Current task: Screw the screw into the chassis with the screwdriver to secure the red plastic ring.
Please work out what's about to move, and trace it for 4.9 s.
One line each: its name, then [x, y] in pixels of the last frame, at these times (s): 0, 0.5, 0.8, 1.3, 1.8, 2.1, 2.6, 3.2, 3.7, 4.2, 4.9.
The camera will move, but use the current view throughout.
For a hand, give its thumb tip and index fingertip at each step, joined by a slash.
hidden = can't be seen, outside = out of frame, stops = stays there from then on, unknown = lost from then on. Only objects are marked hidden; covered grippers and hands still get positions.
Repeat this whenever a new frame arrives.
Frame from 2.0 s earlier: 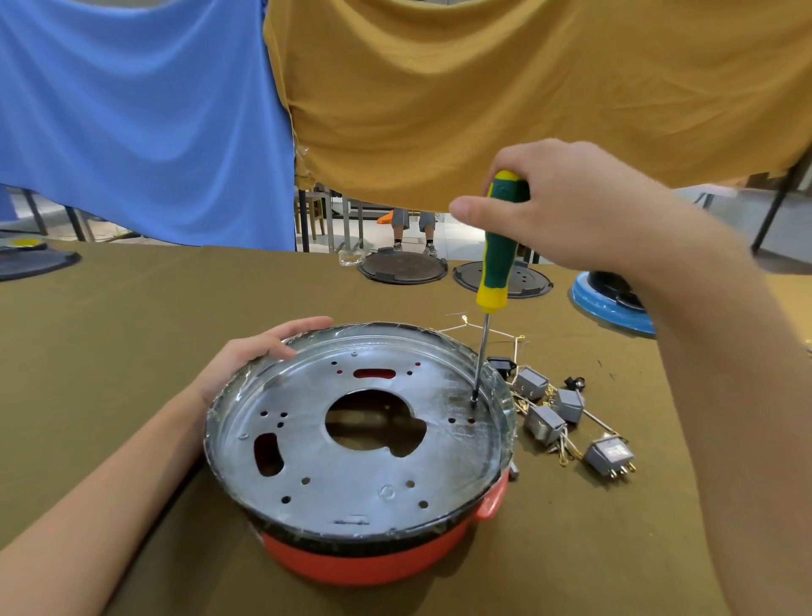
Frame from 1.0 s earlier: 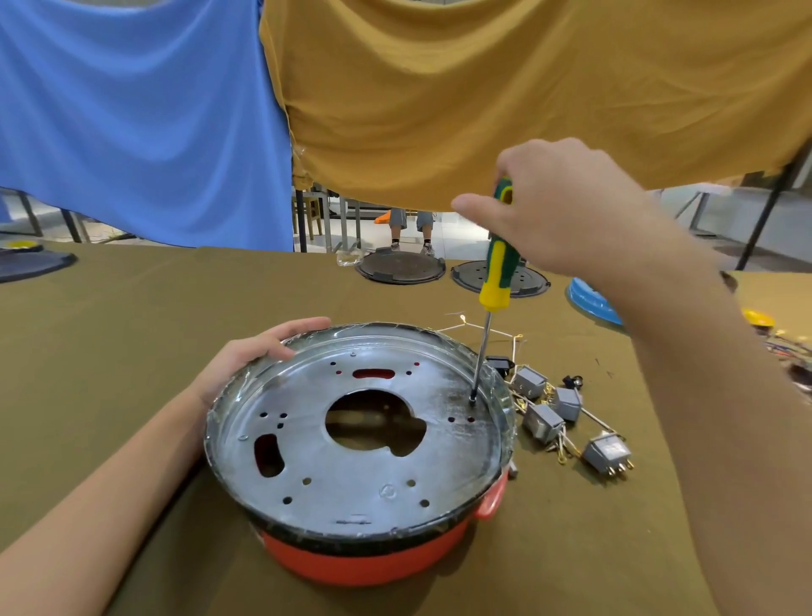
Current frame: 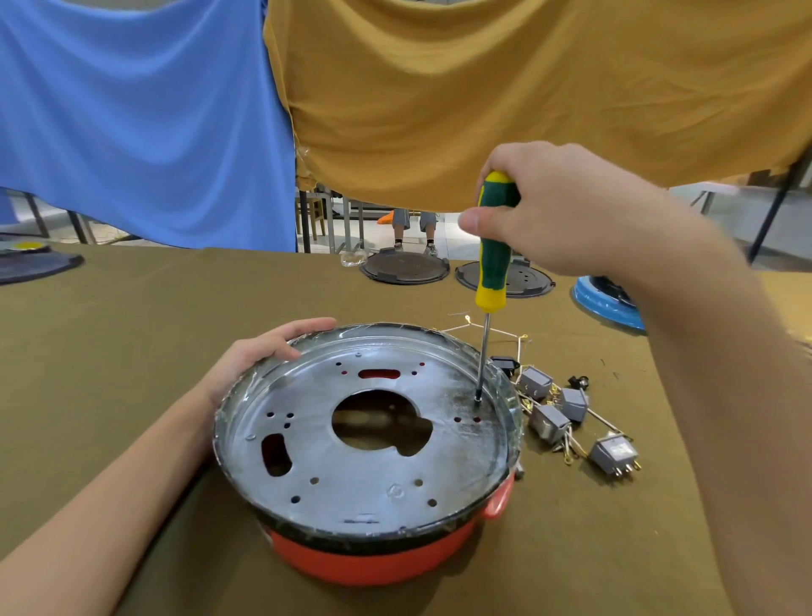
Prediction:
round metal chassis with red plastic ring: [368, 446] [366, 434] [362, 420] [332, 407] [313, 360] [302, 352] [334, 392] [340, 394] [338, 383] [373, 421] [386, 430]
green and yellow screwdriver: [494, 274] [468, 252] [466, 248] [491, 236] [543, 336] [582, 341] [574, 343] [554, 381] [575, 343] [551, 334] [542, 331]
left hand: [301, 356]/[339, 326] [288, 354]/[328, 321] [274, 352]/[315, 316] [248, 344]/[285, 308] [219, 341]/[242, 305] [212, 341]/[235, 305] [246, 343]/[277, 319] [258, 340]/[281, 328] [243, 321]/[270, 312] [279, 336]/[270, 369] [287, 376]/[290, 383]
right hand: [455, 209]/[483, 204] [435, 176]/[440, 168] [449, 172]/[444, 158] [520, 201]/[543, 214] [524, 333]/[512, 334] [544, 363]/[556, 360] [546, 403]/[563, 370] [564, 452]/[567, 410] [547, 400]/[562, 380] [499, 355]/[521, 348] [498, 345]/[519, 349]

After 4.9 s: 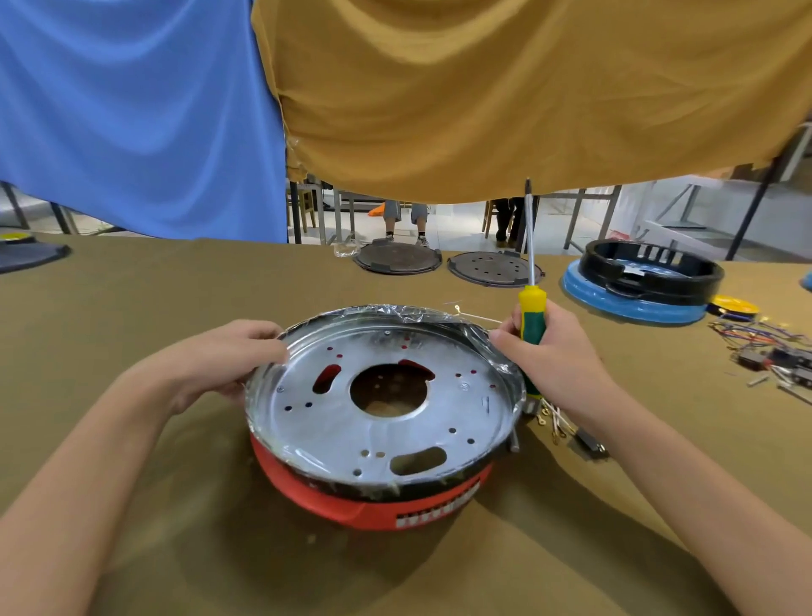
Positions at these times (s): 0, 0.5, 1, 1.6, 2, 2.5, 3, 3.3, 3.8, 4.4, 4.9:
round metal chassis with red plastic ring: [383, 413] [383, 412] [385, 416] [386, 386] [388, 368] [384, 368] [386, 401] [388, 398] [380, 422] stops
green and yellow screwdriver: [533, 316] [530, 323] [526, 329] [548, 316] [582, 306] [587, 309] [555, 310] [527, 323] stops
left hand: [285, 362]/[288, 368] [284, 365]/[297, 368] [311, 372]/[319, 356] [289, 331]/[315, 316] [286, 317]/[311, 277] [281, 317]/[305, 270] [286, 366]/[327, 341] [374, 331]/[368, 293] [458, 351]/[442, 334] [451, 344]/[418, 339] [462, 354]/[430, 346]
right hand: [490, 330]/[511, 334] [496, 342]/[507, 344] [494, 348]/[508, 348] [503, 326]/[522, 327] [515, 310]/[539, 312] [517, 314]/[552, 325] [505, 323]/[533, 331] [489, 342]/[512, 348] stops

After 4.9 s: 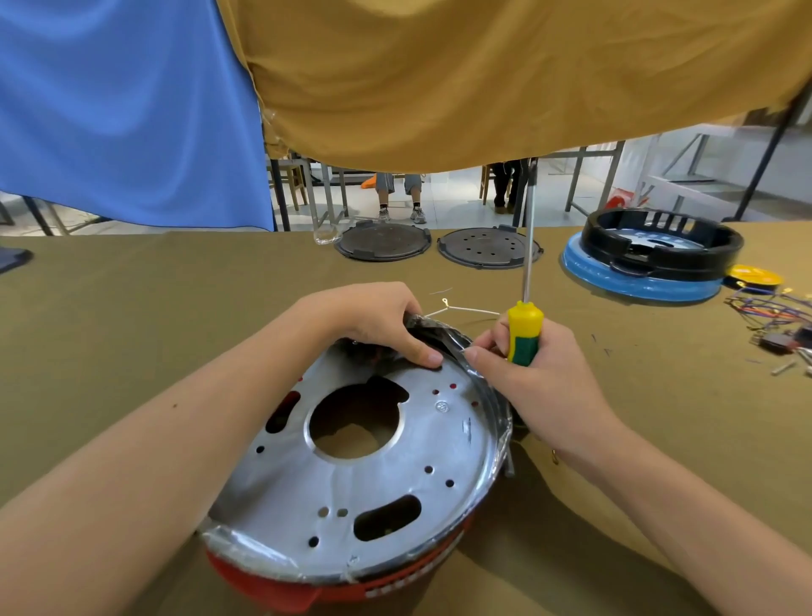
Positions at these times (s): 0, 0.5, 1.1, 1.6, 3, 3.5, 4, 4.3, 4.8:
green and yellow screwdriver: [524, 333] [529, 315] [536, 323] [541, 335] [552, 252] [470, 236] [472, 245] [479, 243] [478, 249]
small metal screw: hidden [465, 336] [441, 296] [424, 281] [444, 378] [473, 395] [479, 399] [480, 401] hidden
left hand: [447, 362]/[414, 349] [475, 354]/[465, 331] [431, 301]/[437, 306] [425, 290]/[429, 284] [449, 378]/[445, 382] [474, 391]/[464, 391] [481, 397]/[476, 390] [478, 395]/[473, 391] [484, 395]/[479, 390]
right hand: [470, 350]/[498, 361] [467, 339]/[511, 337] [507, 327]/[530, 344] [514, 334]/[548, 355] [528, 235]/[558, 180] [432, 170]/[438, 120] [446, 171]/[440, 141] [459, 172]/[455, 145] [472, 170]/[430, 142]

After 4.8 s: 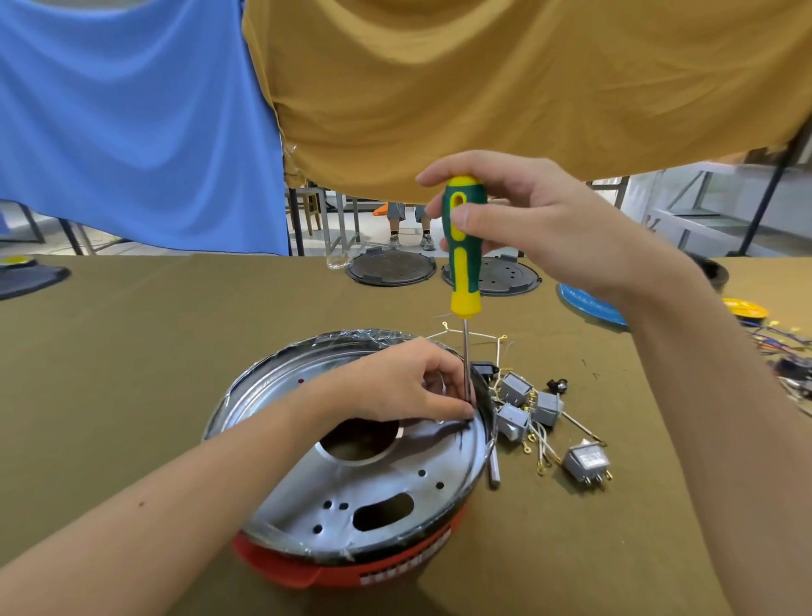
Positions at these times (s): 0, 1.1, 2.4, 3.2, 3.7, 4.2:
green and yellow screwdriver: [466, 278] [471, 282] [479, 288] [478, 286] [479, 290] [467, 290]
left hand: [474, 408]/[470, 404] [479, 393]/[467, 387] [484, 393]/[473, 382] [472, 394]/[467, 387] [474, 394]/[489, 389] [472, 398]/[464, 388]
right hand: [460, 213]/[426, 191] [449, 205]/[423, 198] [414, 210]/[473, 224] [464, 229]/[431, 195] [457, 227]/[439, 209] [449, 236]/[431, 208]

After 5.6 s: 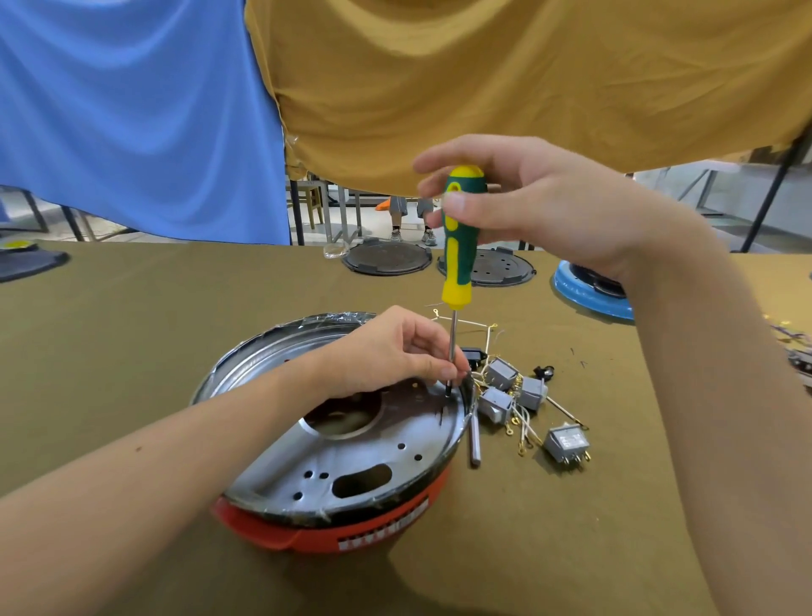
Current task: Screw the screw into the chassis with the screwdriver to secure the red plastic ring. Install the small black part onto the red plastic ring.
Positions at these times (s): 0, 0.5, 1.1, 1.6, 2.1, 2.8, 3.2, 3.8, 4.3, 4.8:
round metal chassis with red plastic ring: [334, 429] [334, 429] [334, 429] [334, 429] [334, 429] [334, 429] [317, 429] [288, 455] [309, 439] [227, 322]
green and yellow screwdriver: [458, 268] [451, 270] [446, 267] [441, 266] [425, 220] [468, 345] [400, 391] [264, 371] [465, 329] [472, 378]
left hand: [452, 374]/[465, 369] [456, 380]/[470, 369] [456, 382]/[470, 371] [457, 381]/[467, 367] [448, 350]/[450, 334] [422, 456]/[393, 414] [428, 518]/[392, 448] [299, 352]/[310, 349] [376, 522]/[356, 474] [135, 267]/[162, 328]
right hand: [442, 203]/[422, 185] [428, 202]/[422, 199] [426, 208]/[412, 192] [418, 216]/[419, 202] [413, 161]/[404, 120] [528, 339]/[551, 340] [446, 373]/[447, 359] [319, 398]/[332, 320] [457, 330]/[458, 298] [468, 385]/[461, 345]

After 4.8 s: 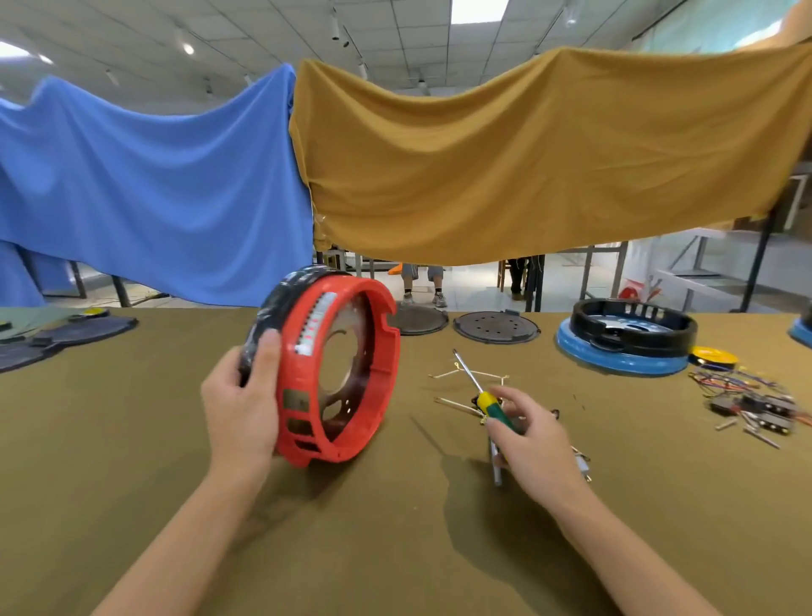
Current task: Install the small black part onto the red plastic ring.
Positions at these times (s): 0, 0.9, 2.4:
round metal chassis with red plastic ring: [324, 366] [350, 386] [374, 435]
green and yellow screwdriver: [492, 409] [485, 482] [485, 482]
left hand: [270, 329]/[276, 371] [264, 372]/[310, 375] [298, 404]/[304, 376]
right hand: [489, 419]/[481, 387] [411, 389]/[419, 339] [433, 385]/[428, 369]

